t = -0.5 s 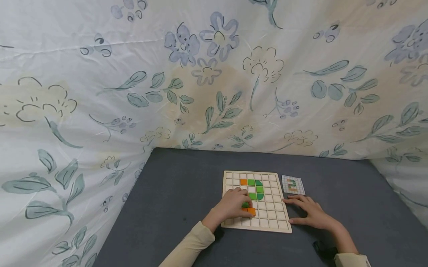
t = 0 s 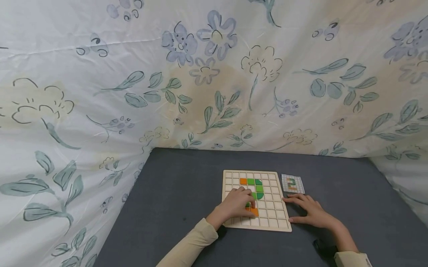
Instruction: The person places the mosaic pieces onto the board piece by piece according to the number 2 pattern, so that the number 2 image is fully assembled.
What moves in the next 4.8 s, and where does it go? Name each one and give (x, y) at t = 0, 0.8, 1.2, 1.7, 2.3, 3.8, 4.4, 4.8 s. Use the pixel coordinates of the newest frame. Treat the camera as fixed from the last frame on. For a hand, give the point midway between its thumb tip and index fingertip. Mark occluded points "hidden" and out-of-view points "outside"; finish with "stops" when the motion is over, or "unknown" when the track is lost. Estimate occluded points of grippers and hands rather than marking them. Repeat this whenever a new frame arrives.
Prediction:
orange square mosaic tile: (217, 213) (217, 213) (217, 213) (217, 213) (217, 213) (217, 211) (220, 205) (229, 207)
left hand: (257, 215) (251, 213) (245, 211) (232, 208) (219, 212) (216, 213) (219, 207) (228, 209)

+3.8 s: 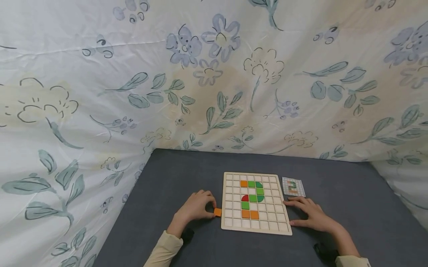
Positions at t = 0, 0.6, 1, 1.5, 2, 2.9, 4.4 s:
orange square mosaic tile: (218, 212) (221, 207) (230, 209) (242, 212) (250, 213) (261, 215) (264, 215)
left hand: (216, 214) (220, 208) (229, 211) (242, 214) (250, 216) (261, 217) (262, 213)

